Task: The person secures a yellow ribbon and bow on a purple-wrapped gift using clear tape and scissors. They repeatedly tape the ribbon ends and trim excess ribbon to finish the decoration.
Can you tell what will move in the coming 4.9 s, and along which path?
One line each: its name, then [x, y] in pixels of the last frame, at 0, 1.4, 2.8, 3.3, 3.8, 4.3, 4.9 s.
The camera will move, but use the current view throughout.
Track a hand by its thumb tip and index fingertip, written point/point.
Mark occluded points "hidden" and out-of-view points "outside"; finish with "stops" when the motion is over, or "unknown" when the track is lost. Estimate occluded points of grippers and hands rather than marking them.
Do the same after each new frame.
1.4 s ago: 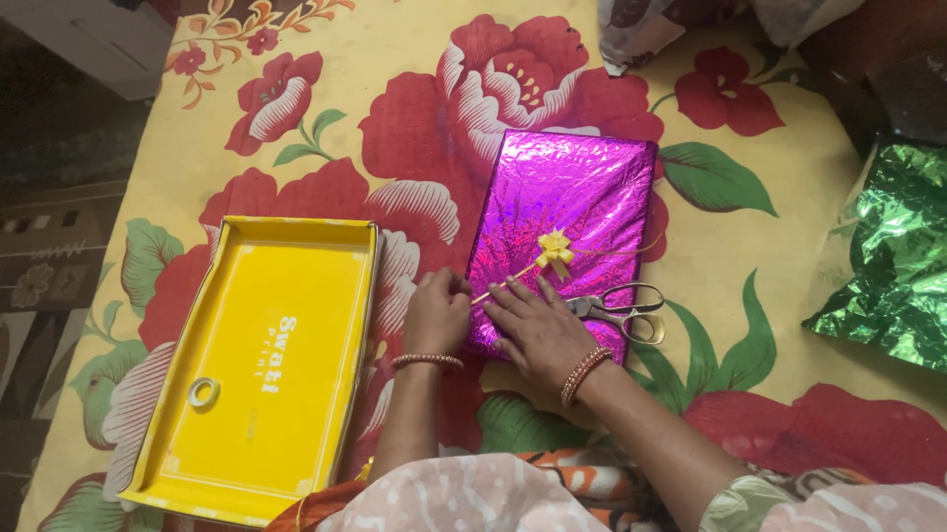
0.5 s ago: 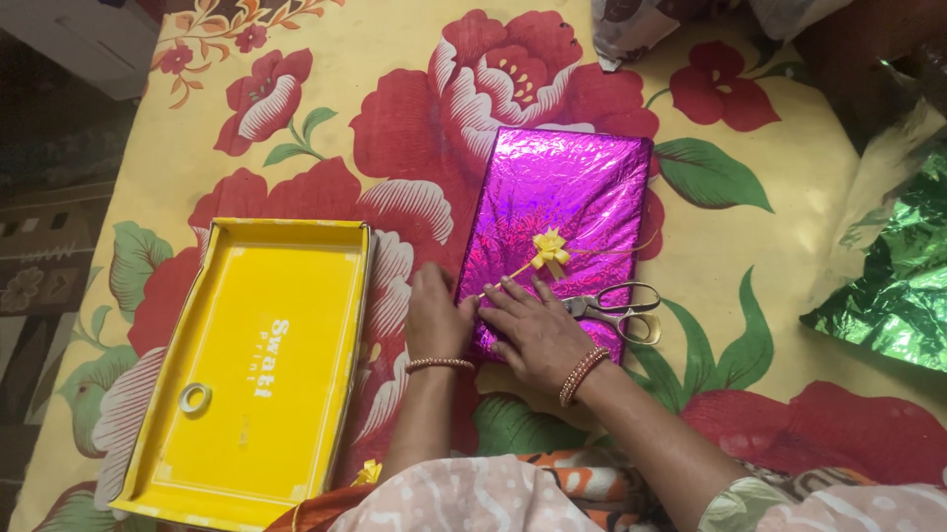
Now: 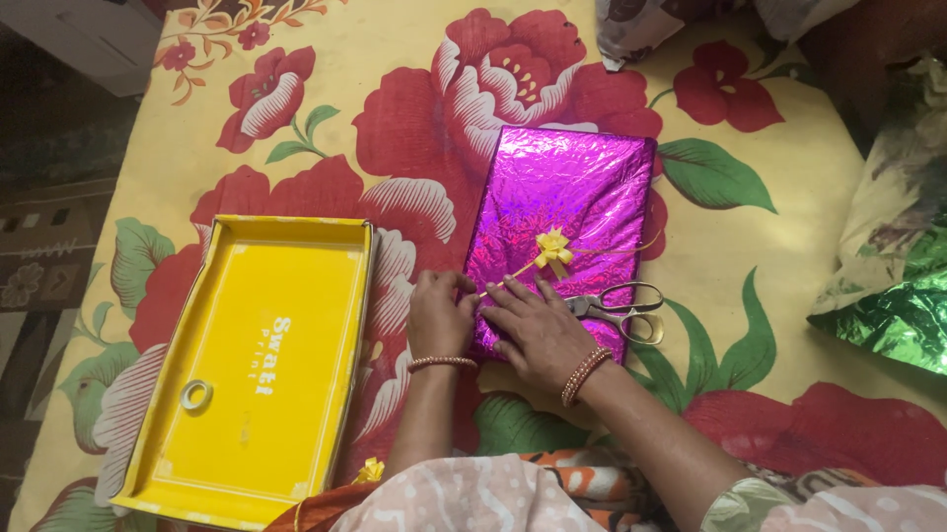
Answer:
small clear tape roll: hidden [413, 290] [497, 287] [503, 300] [506, 297] [495, 290] [506, 266]
left hand: [475, 298]/[466, 290] [432, 280]/[416, 282] [471, 273]/[484, 264] [482, 292]/[492, 273] [489, 288]/[494, 270] [481, 284]/[484, 264] [482, 272]/[492, 250]
right hand: [498, 347]/[484, 304] [500, 344]/[487, 315] [515, 274]/[503, 273] [531, 272]/[510, 291] [530, 273]/[508, 286] [517, 288]/[497, 293] [525, 266]/[508, 278]

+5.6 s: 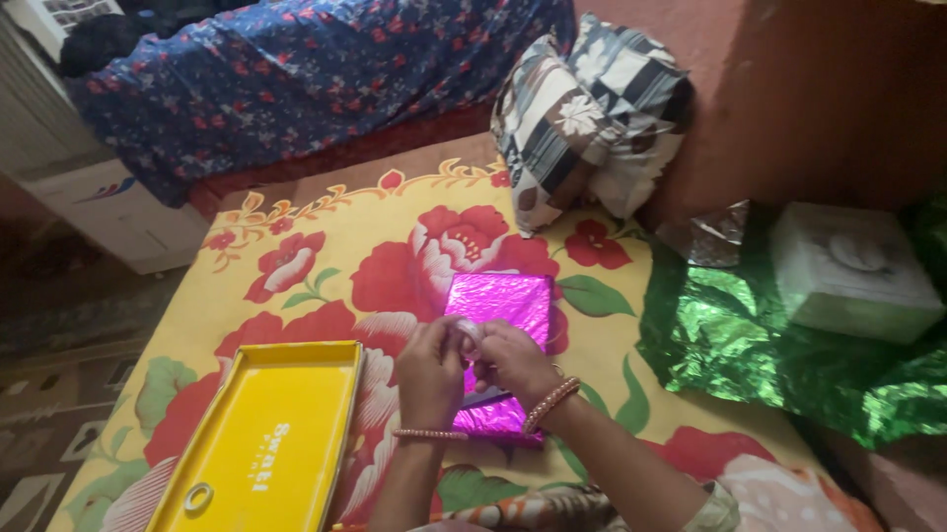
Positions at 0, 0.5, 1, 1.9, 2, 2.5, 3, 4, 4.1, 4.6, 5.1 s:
small clear tape roll: [468, 332] [514, 314] [515, 268] [513, 288] [517, 291] [529, 302] [524, 299] [524, 301] [524, 302] [536, 297] [537, 298]
left hand: [452, 334]/[456, 318] [502, 310]/[505, 295] [511, 272]/[509, 256] [507, 291]/[512, 289] [513, 298]/[512, 286] [519, 297]/[521, 285] [516, 298]/[521, 300] [517, 301]/[522, 302] [520, 304]/[523, 306] [523, 293]/[532, 268] [523, 303]/[537, 282]
right hand: [476, 339]/[470, 346] [528, 310]/[514, 323] [533, 276]/[516, 283] [534, 294]/[518, 306] [535, 294]/[520, 306] [543, 300]/[525, 320] [544, 302]/[526, 314] [542, 306]/[529, 317] [543, 306]/[530, 317] [542, 304]/[524, 305] [538, 316]/[521, 320]

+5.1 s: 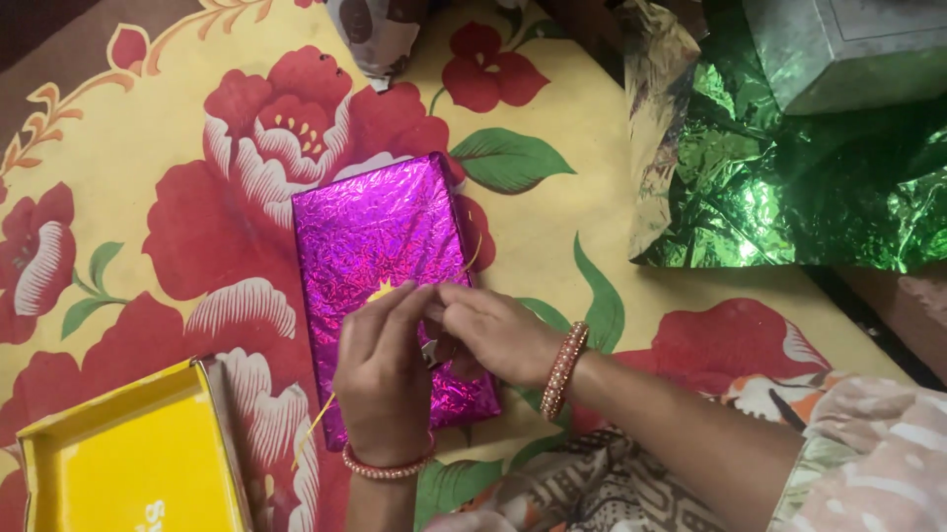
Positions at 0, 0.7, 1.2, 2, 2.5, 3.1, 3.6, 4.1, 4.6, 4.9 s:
left hand: [414, 328]/[423, 287] [421, 320]/[431, 281] [411, 313]/[413, 287] [412, 320]/[423, 289] [404, 316]/[408, 286] [412, 320]/[407, 300] [414, 319]/[404, 273] [412, 317]/[409, 292] [402, 308]/[412, 294] [404, 308]/[416, 299]
right hand: [451, 311]/[427, 319] [450, 295]/[428, 303] [454, 298]/[447, 324] [457, 305]/[447, 330] [443, 304]/[426, 317] [458, 288]/[460, 333] [450, 294]/[434, 317] [464, 309]/[442, 331] [452, 296]/[439, 332] [454, 312]/[429, 329]

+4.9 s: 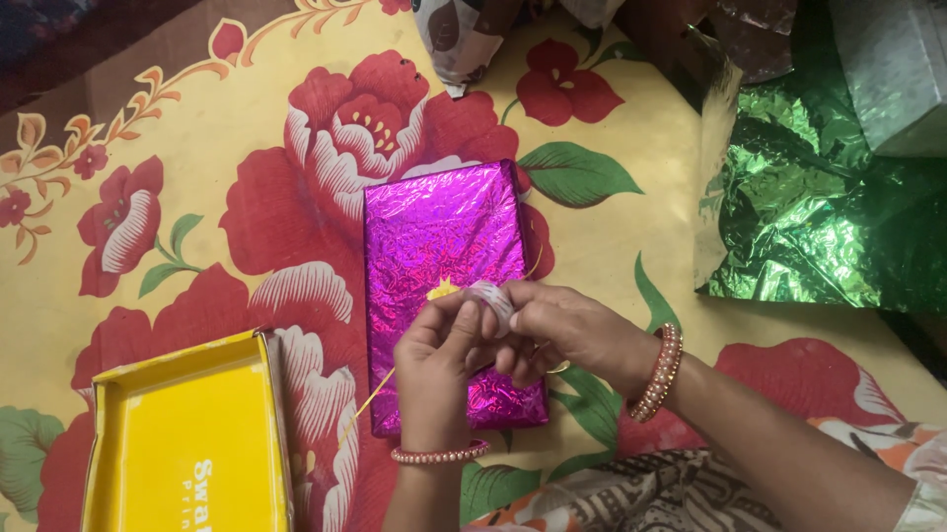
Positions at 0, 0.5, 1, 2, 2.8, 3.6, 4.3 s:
small clear tape roll: [490, 303] [488, 300] [501, 308] [505, 324] [500, 314] stops
left hand: [467, 306]/[479, 299] [485, 306]/[477, 289] [490, 314]/[504, 310] [486, 333]/[501, 334] [493, 329]/[504, 323] [486, 330]/[500, 331] [482, 329]/[500, 323]
right hand: [519, 315]/[492, 328] [509, 295]/[491, 315] [515, 286]/[504, 309] [517, 317]/[500, 302] [525, 315]/[501, 284] [519, 315]/[508, 297] [519, 301]/[506, 291]

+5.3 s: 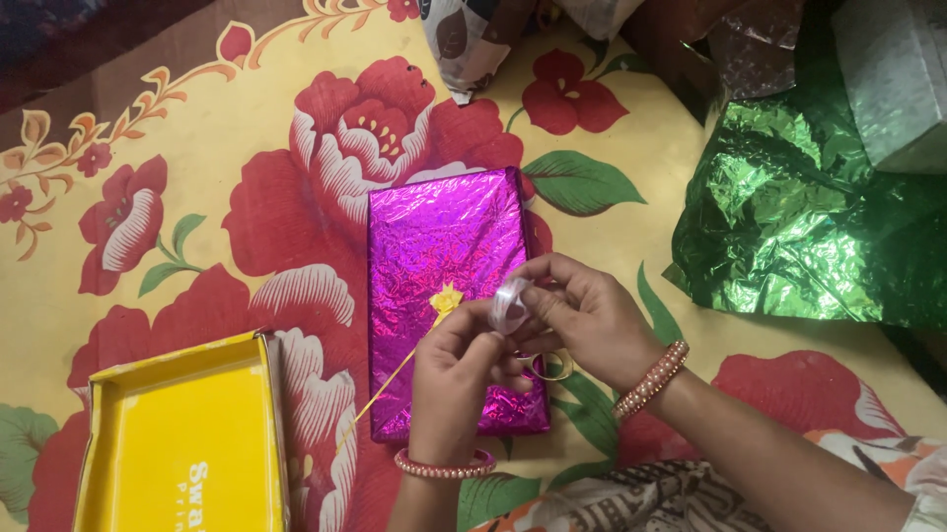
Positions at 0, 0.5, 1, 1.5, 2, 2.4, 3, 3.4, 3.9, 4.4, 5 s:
small clear tape roll: [509, 304] [492, 291] [497, 305] [516, 310] [504, 306] [509, 309] [498, 310] [507, 303] [512, 318] [516, 322] [509, 299]
left hand: [496, 332]/[510, 314] [504, 320]/[498, 297] [512, 323]/[488, 269] [527, 334]/[507, 275] [519, 323]/[493, 271] [522, 336]/[498, 268] [497, 328]/[494, 301] [488, 309]/[499, 305] [492, 311]/[502, 303] [495, 315]/[507, 309] [505, 322]/[492, 311]
right hand: [527, 292]/[513, 285] [517, 309]/[502, 288] [523, 316]/[506, 304] [537, 300]/[515, 313] [536, 300]/[506, 312] [533, 297]/[508, 309] [521, 308]/[510, 282] [525, 309]/[515, 299] [536, 304]/[512, 321] [534, 306]/[515, 326] [539, 288]/[514, 295]

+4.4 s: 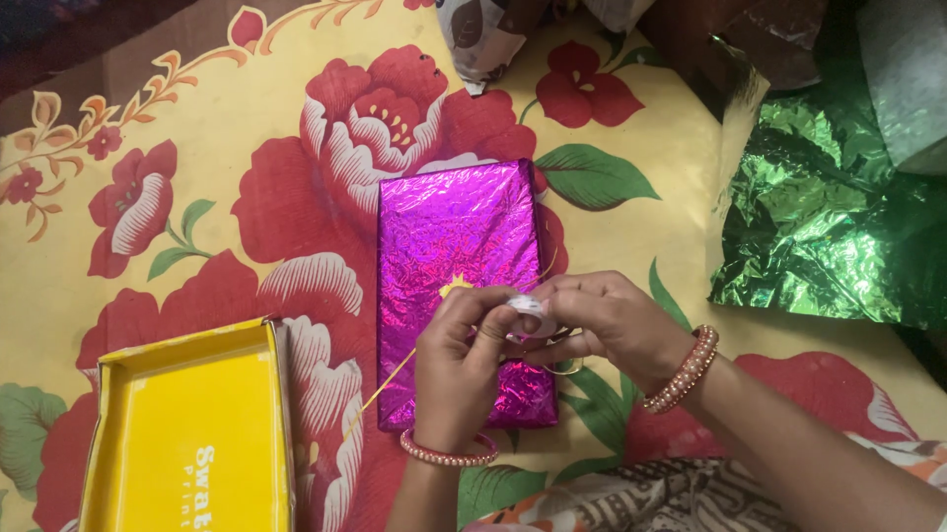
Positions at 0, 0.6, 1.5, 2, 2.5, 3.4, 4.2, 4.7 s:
small clear tape roll: [530, 315] [523, 292] [541, 332] [540, 331] [513, 293] [516, 298] stops
left hand: [509, 307]/[521, 301] [519, 315]/[506, 304] [523, 322]/[528, 307] [522, 322]/[525, 309] [514, 308]/[498, 298] [527, 317]/[522, 305] [521, 314]/[507, 303] [526, 321]/[512, 311]
right hand: [548, 299]/[528, 319] [553, 282]/[528, 288] [549, 298]/[532, 336] [547, 308]/[530, 328] [542, 296]/[532, 284] [544, 297]/[545, 286] [547, 290]/[535, 268] [545, 296]/[532, 279]

